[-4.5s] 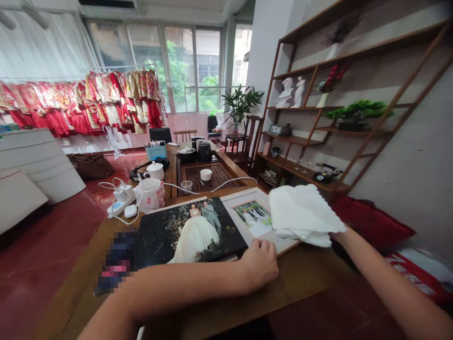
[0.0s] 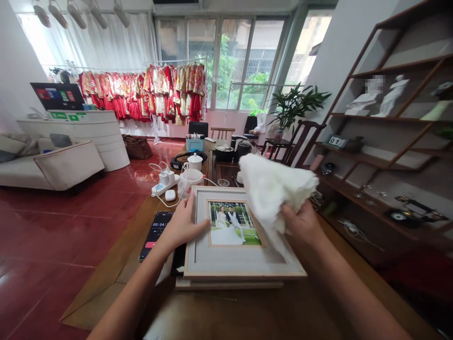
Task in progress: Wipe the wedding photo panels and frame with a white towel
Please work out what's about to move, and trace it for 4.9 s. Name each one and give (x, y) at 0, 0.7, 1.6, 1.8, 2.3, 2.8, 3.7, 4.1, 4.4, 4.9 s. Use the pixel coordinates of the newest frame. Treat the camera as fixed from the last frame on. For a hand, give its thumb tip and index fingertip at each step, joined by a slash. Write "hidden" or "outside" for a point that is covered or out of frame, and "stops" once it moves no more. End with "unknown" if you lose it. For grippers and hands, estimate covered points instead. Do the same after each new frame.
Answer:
white towel: (275, 194) (233, 227) (232, 226) (234, 231) (234, 228) (236, 220) (239, 228) (233, 229) stops
left hand: (209, 219)/(195, 191) (207, 226)/(200, 197) (200, 219)/(201, 200) (197, 219)/(200, 199) (198, 222)/(202, 201) (198, 221)/(203, 202) (200, 217)/(204, 201) stops
right hand: (278, 202)/(274, 190) (233, 244)/(222, 220) (240, 247)/(220, 226) (249, 248)/(226, 230) (244, 243)/(225, 225) (237, 232)/(226, 222) (251, 237)/(232, 219) (251, 240)/(229, 222) stops

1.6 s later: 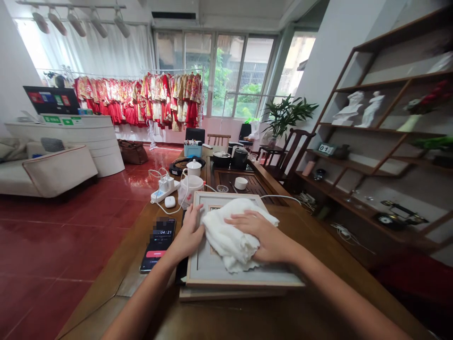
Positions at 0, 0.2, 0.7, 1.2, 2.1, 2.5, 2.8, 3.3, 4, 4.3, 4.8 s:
white towel: (236, 232) (238, 237) (238, 234) (240, 226) (243, 234) (236, 236) (235, 238) (239, 237) (239, 234) (243, 223) (245, 222)
right hand: (245, 253)/(225, 232) (253, 254)/(230, 237) (248, 250)/(229, 231) (241, 238)/(230, 228) (255, 244)/(235, 225) (255, 246)/(233, 228) (251, 246)/(231, 232) (253, 243)/(233, 229) (253, 240)/(233, 226) (252, 228)/(235, 215) (254, 229)/(235, 214)

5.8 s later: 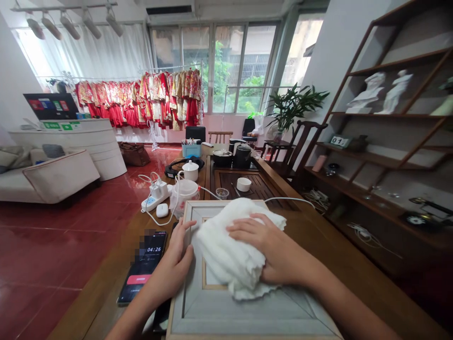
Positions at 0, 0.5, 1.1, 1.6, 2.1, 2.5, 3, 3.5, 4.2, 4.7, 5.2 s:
white towel: (239, 247) (234, 262) (239, 256) (246, 241) (246, 240) (244, 244) (240, 251) (235, 269) (248, 244) (245, 246) (241, 255)
right hand: (257, 267)/(229, 242) (255, 281)/(226, 257) (261, 265)/(228, 245) (260, 253)/(232, 231) (258, 254)/(231, 232) (257, 263)/(231, 236) (255, 273)/(229, 241) (259, 284)/(224, 260) (254, 256)/(233, 237) (252, 260)/(231, 240) (253, 269)/(229, 248)

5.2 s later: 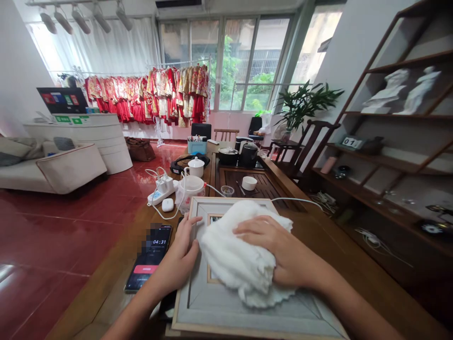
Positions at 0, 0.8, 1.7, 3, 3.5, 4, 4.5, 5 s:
white towel: (246, 252) (245, 253) (244, 258) (250, 255) (251, 256) (253, 256) (255, 260) (254, 255)
left hand: (197, 240)/(203, 220) (198, 240)/(203, 219) (198, 241)/(203, 220) (201, 241)/(209, 229) (200, 240)/(207, 226) (203, 243)/(214, 232) (209, 208)/(217, 205) (217, 206)/(215, 203)
right hand: (258, 267)/(235, 245) (262, 270)/(233, 245) (263, 273)/(232, 249) (270, 270)/(239, 246) (268, 268)/(238, 245) (266, 271)/(236, 246) (265, 271)/(237, 249) (264, 263)/(240, 244)

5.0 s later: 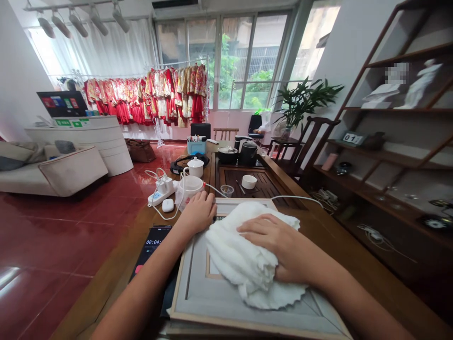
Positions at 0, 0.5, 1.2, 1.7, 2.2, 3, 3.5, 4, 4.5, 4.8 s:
white towel: (253, 253) (254, 247) (248, 263) (250, 262) (254, 258) (259, 249) (253, 251) (252, 267) (255, 235) (237, 213)
left hand: (216, 206)/(214, 203) (216, 205)/(214, 205) (216, 206)/(214, 206) (224, 213)/(221, 214) (217, 222)/(215, 223) (211, 234)/(215, 219) (210, 235)/(215, 220) (209, 235)/(215, 220) (214, 244)/(217, 220) (225, 261)/(231, 245)
right hand: (262, 261)/(238, 243) (259, 257)/(238, 239) (259, 277)/(235, 257) (262, 273)/(236, 254) (264, 270)/(239, 249) (264, 261)/(245, 245) (262, 266)/(240, 251) (257, 278)/(242, 265) (257, 238)/(244, 228) (239, 216)/(227, 204)

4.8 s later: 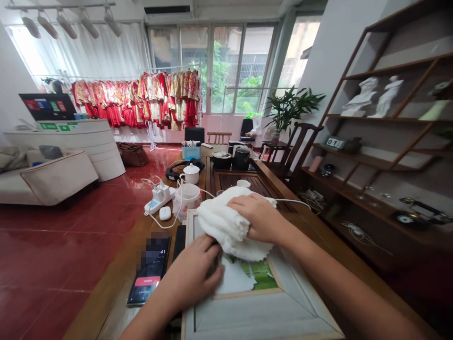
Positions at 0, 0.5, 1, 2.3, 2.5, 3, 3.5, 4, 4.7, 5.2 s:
white towel: (235, 223) (224, 224) (277, 234) (272, 298) (289, 286) (268, 251) (269, 256) (282, 279) (265, 253) (266, 254)
white-framed wedding photo: (243, 266) (242, 265) (244, 261) (235, 262) (237, 263) (234, 256) (240, 269) (242, 276) (241, 275) (239, 273)
left hand: (225, 270)/(230, 254) (245, 310)/(251, 279) (247, 306)/(254, 279) (233, 271)/(239, 259) (233, 273)/(238, 263) (237, 284)/(236, 271) (230, 278)/(235, 278) (226, 276)/(225, 247) (237, 286)/(219, 239) (240, 291)/(222, 236)
right hand: (237, 225)/(225, 214) (224, 231)/(204, 220) (273, 239)/(255, 230) (281, 330)/(243, 301) (292, 312)/(261, 291) (262, 251)/(242, 241) (267, 262)/(252, 253) (275, 290)/(268, 278) (254, 258)/(248, 251) (252, 262)/(247, 256)

